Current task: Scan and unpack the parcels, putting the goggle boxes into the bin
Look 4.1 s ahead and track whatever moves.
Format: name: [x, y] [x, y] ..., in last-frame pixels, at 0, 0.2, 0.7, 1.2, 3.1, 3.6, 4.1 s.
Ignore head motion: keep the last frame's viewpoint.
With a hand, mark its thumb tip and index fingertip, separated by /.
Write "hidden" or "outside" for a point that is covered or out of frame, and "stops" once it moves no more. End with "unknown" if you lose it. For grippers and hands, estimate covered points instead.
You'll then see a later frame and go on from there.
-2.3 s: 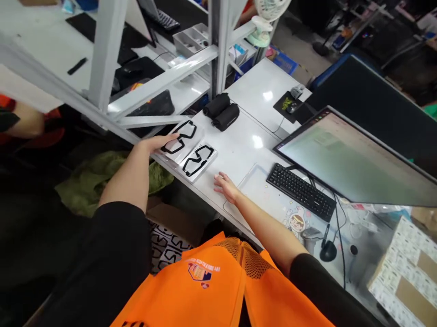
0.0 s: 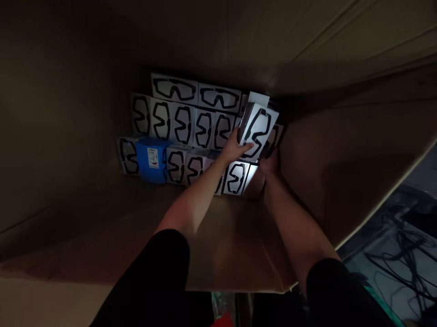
white goggle box: [258, 130] [214, 129] [211, 130] [227, 136] [236, 148] stops
white goggle box: hidden [269, 140] [269, 140] [264, 152] hidden hidden [332, 260]
white goggle box: [257, 101] [257, 101] [233, 136] [248, 144] stops
large open cardboard bin: [205, 154] [205, 154] [205, 154] [205, 154] hidden hidden [224, 179]
left hand: [250, 144]/[239, 127] [215, 141]/[206, 132] [213, 139]/[204, 128] [228, 146]/[217, 127] outside outside [171, 216]/[177, 210]

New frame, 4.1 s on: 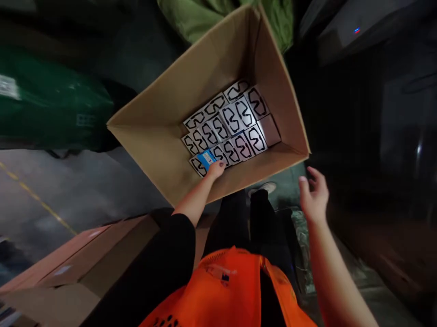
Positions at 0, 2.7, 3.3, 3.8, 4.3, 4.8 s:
large open cardboard bin: [215, 114] hidden hidden [233, 126] stops
taped brown cardboard parcel: hidden [220, 256] [217, 264] [248, 319] hidden hidden
left hand: [224, 164]/[226, 163] [268, 259]/[279, 257] [269, 256]/[278, 255] unknown
right hand: [307, 180]/[312, 169] [226, 255]/[225, 256] [217, 261]/[215, 262] unknown

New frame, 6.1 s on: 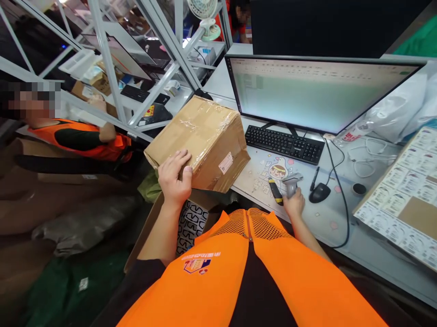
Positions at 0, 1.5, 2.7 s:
taped brown cardboard parcel: [201, 145] [194, 142] [190, 144]
grey barcode scanner: [292, 184] [257, 181] [295, 180]
left hand: [189, 165]/[192, 155] [180, 162]/[174, 147] [183, 164]/[178, 148]
right hand: [284, 195]/[297, 188] [254, 191]/[254, 187] [298, 165]/[303, 158]

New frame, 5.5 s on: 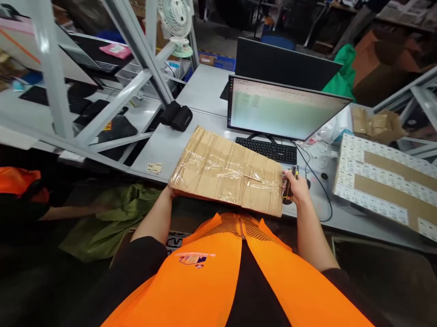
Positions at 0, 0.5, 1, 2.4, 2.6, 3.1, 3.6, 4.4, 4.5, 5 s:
taped brown cardboard parcel: [227, 174] [190, 182] [172, 175] [177, 183] [178, 186] [173, 192] [187, 181] [176, 185] [179, 186] [187, 187]
yellow and black utility knife: [296, 175] [258, 197] [243, 172] hidden [258, 183] [258, 189] [258, 197] stops
pink goggle box: hidden hidden hidden [136, 184] [136, 184] [136, 184] [136, 184] [136, 184] [136, 184] [176, 174]
clear plastic bag: hidden hidden hidden [137, 185] [137, 185] [137, 185] [137, 185] [137, 185] [137, 185] [184, 178]
right hand: [283, 168]/[284, 175] [250, 179]/[252, 184] [236, 160]/[240, 159] unknown

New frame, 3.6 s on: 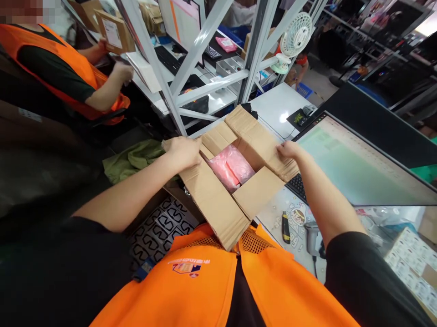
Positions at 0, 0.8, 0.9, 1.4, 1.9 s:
taped brown cardboard parcel: [231, 177] [226, 176] [229, 179] [233, 184] [237, 187]
pink goggle box: [232, 168] [232, 168] [232, 168] [253, 176] [251, 182]
clear plastic bag: [231, 168] [231, 168] [231, 168] [254, 183] [253, 188]
left hand: [203, 159]/[200, 147] [207, 146]/[203, 133] [211, 150]/[215, 139] [217, 171]/[224, 170] [227, 166]/[233, 167]
right hand: [275, 147]/[279, 152] [249, 186]/[255, 192] [267, 191]/[271, 199] [288, 202]/[286, 208] [288, 205]/[285, 210]

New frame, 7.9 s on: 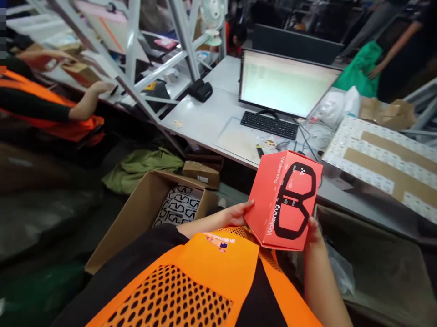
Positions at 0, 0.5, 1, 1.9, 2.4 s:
pink goggle box: [284, 201] [229, 141] [224, 127] [239, 144] [243, 157]
left hand: [254, 201]/[264, 206] [213, 152]/[221, 156] [218, 139]/[210, 130] [227, 145]/[219, 144] [225, 161]/[224, 157]
right hand: [307, 215]/[291, 201] [274, 167]/[277, 168] [285, 155]/[290, 154] [279, 156]/[287, 152] [281, 149]/[284, 151]

